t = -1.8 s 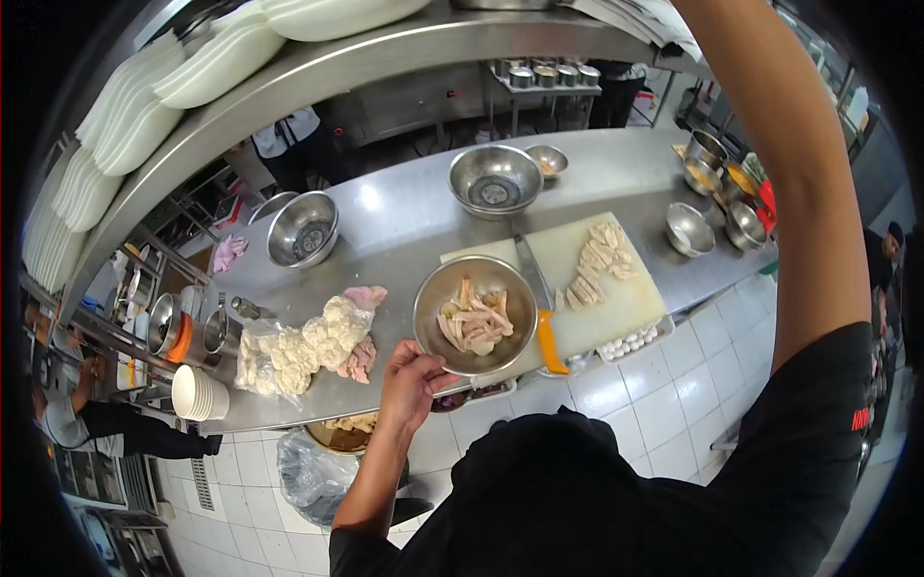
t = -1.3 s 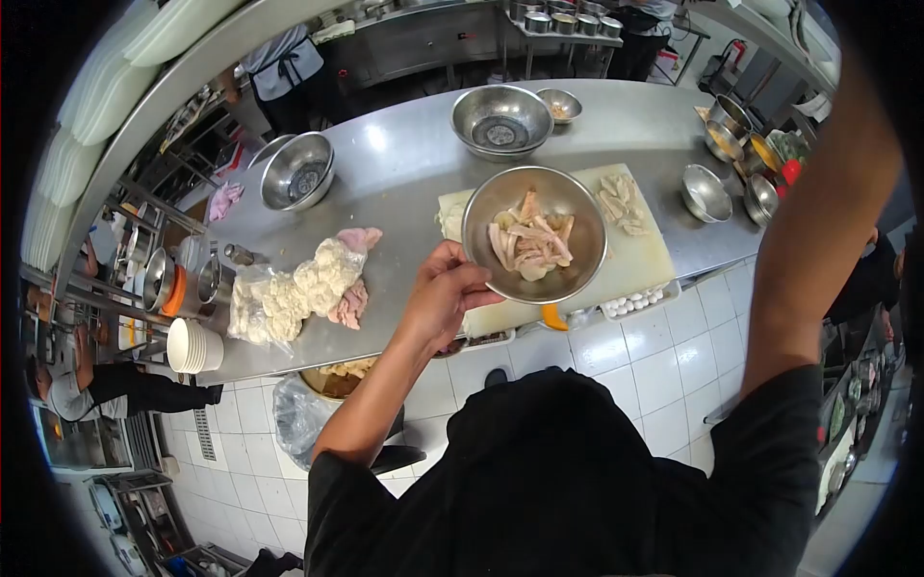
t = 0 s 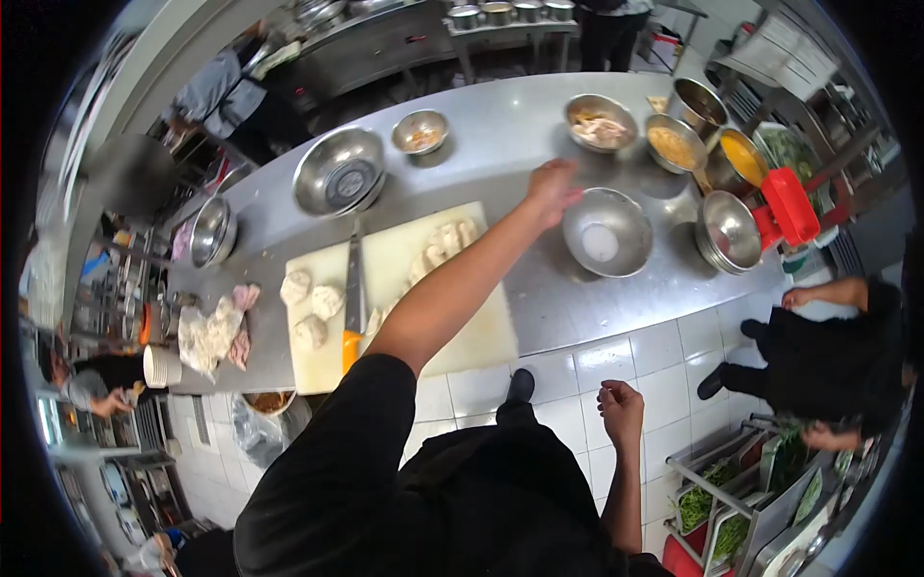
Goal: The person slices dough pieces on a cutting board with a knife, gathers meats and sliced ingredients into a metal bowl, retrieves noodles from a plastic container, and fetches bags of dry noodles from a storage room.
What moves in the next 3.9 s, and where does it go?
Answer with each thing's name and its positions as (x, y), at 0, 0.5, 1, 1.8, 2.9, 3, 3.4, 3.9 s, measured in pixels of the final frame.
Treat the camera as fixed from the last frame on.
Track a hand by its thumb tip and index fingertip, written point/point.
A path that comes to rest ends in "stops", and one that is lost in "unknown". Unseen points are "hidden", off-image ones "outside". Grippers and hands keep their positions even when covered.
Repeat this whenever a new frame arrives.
beige plastic storage bin: hidden hidden hidden hidden hidden hidden (142, 487) (242, 474)
beige ribbed plastic lid: hidden hidden hidden hidden hidden hidden (121, 547) (189, 476)
left hand: (566, 169)/(565, 165) (169, 415)/(176, 405) (81, 473)/(83, 460) unknown
right hand: (603, 390)/(601, 386) (354, 448)/(357, 441) (251, 463)/(253, 454) (193, 389)/(194, 381) unknown

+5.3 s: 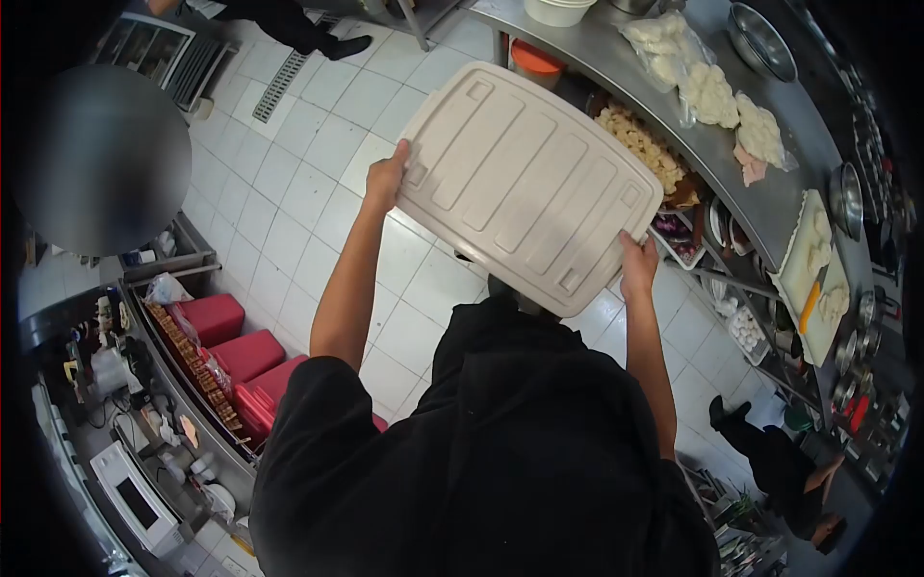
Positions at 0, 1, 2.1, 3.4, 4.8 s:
beige ribbed plastic lid: (525, 188) (231, 302) (261, 275) (263, 290) (258, 276)
bundle of dry white noodles: hidden (496, 201) (544, 185) (497, 209) (544, 171)
left hand: (407, 142)/(399, 165) (167, 366)/(160, 364) (180, 338)/(169, 326) (203, 351)/(188, 344) (196, 339)/(182, 332)
right hand: (628, 231)/(632, 226) (514, 209)/(518, 193) (559, 191)/(554, 175) (525, 213)/(524, 202) (561, 167)/(558, 160)

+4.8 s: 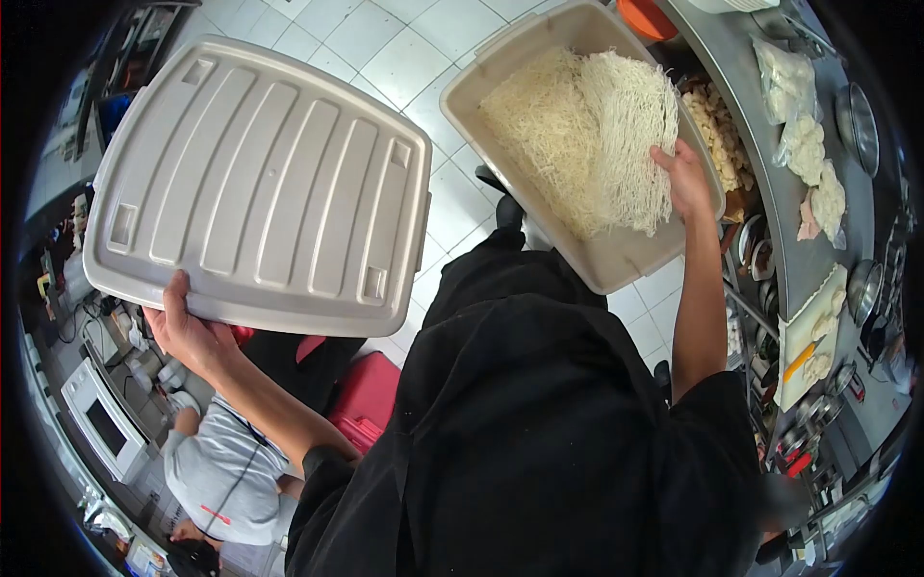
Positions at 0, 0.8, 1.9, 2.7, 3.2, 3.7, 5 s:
beige ribbed plastic lid: (263, 188) (262, 197) (430, 458) (813, 212) (822, 197) (825, 211) (824, 206)
bundle of dry white noodles: (631, 141) (638, 137) (764, 470) (831, 441) (852, 358) (843, 368) (843, 368)
bundle of dry white noodles: (552, 144) (552, 144) (552, 144) (552, 144) (552, 144) (552, 144) (598, 179)
left hand: (175, 275)/(158, 263) (171, 292)/(150, 277) (246, 520)/(216, 478) (834, 272)/(826, 241) (826, 260)/(809, 226) (823, 288)/(800, 258) (574, 163)/(564, 157)
right hand: (651, 146)/(648, 136) (658, 162)/(660, 146) (743, 502)/(759, 469) (825, 451)/(828, 438) (851, 366)/(849, 358) (833, 378)/(839, 372) (631, 168)/(639, 134)

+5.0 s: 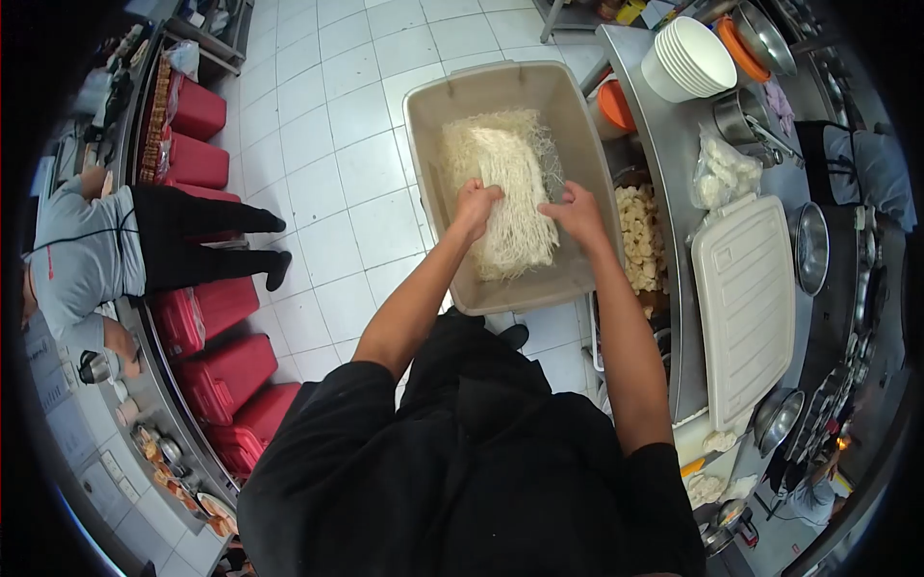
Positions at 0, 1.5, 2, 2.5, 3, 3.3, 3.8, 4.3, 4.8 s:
bundle of dry white noodles: (513, 199) (559, 167) (774, 468) (755, 496) (742, 485) (740, 483) (740, 483) hidden hidden
left hand: (501, 192)/(495, 185) (491, 184)/(477, 178) (504, 191)/(487, 198) (478, 290)/(452, 289) (493, 348)/(473, 346) (452, 384)/(431, 381) (352, 405)/(346, 405) (378, 342)/(372, 349) (380, 392)/(373, 390)
right hand: (546, 205)/(566, 185) (561, 182)/(567, 166) (771, 448)/(776, 426) (759, 487)/(757, 485) (744, 483)/(742, 486) (772, 464)/(771, 464) (730, 431)/(734, 424) (738, 394)/(740, 389) (475, 347)/(477, 343)

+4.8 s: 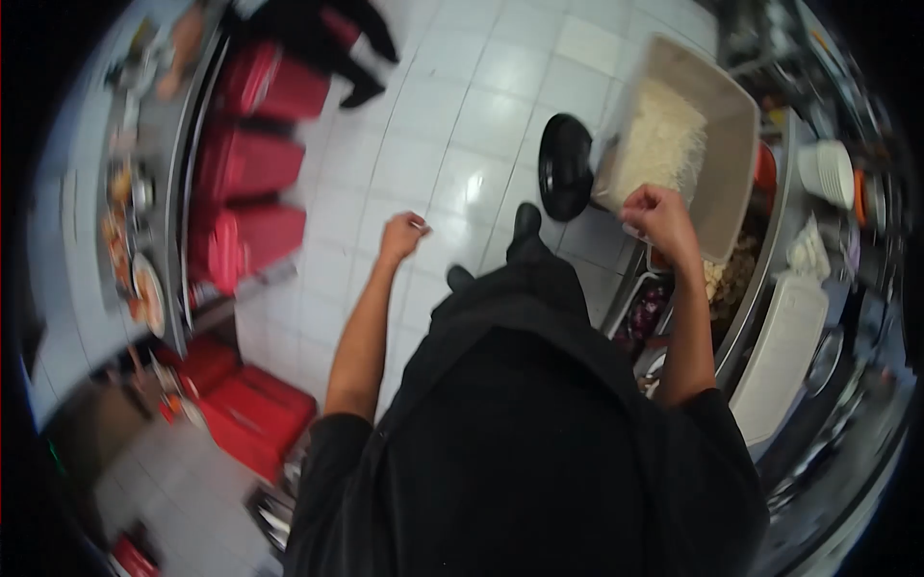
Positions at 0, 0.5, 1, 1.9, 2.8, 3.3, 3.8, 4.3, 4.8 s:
left hand: (429, 231)/(420, 227) (360, 388)/(361, 389) (266, 423)/(269, 424) (283, 446)/(286, 450) (150, 384)/(152, 383) (112, 330)/(113, 326) (96, 299)/(96, 298) (79, 284)/(80, 283) (85, 294)/(87, 294)
right hand: (624, 213)/(630, 210) (340, 292)/(339, 293) (333, 296)/(335, 295) (214, 355)/(217, 350) (147, 356)/(149, 355) (136, 299)/(139, 301) (115, 275)/(117, 273) (110, 267)/(111, 265) (98, 262)/(98, 263)

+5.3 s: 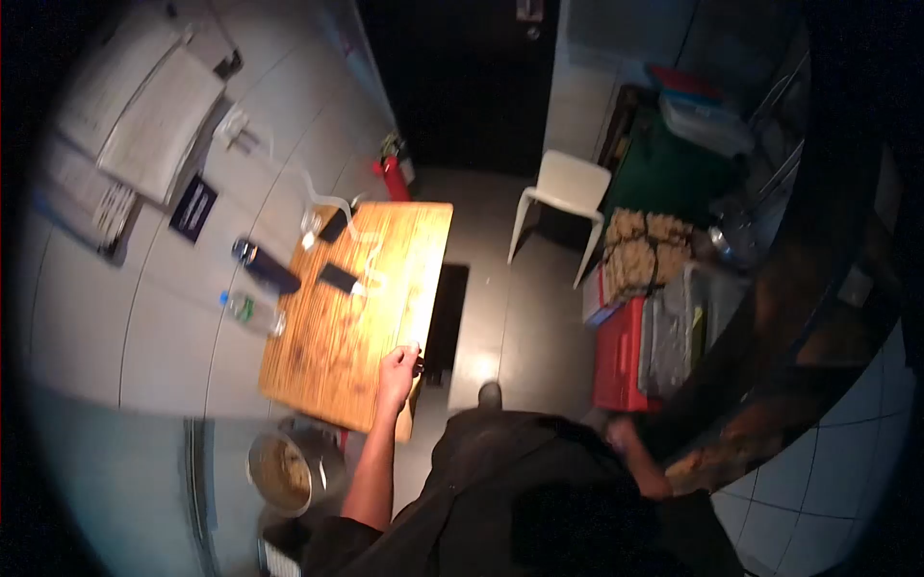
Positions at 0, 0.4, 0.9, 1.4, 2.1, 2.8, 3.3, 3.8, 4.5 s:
dark door with metal handle: (462, 79) (462, 79) outside (469, 17) (435, 17) (333, 28) (304, 69) (308, 66) hidden
left hand: (416, 344)/(421, 355) (533, 68)/(529, 80) outside outside outside/(484, 2) (365, 34)/(359, 36) (342, 122)/(344, 126) (444, 150)/(450, 152) (453, 37)/(450, 40)
right hand: (608, 421)/(600, 424) (614, 365)/(609, 369) (635, 279)/(633, 283) (557, 337)/(555, 338) (622, 272)/(619, 274) (574, 207)/(572, 203) (527, 144)/(530, 148) (510, 86)/(511, 89) (523, 24)/(522, 26)

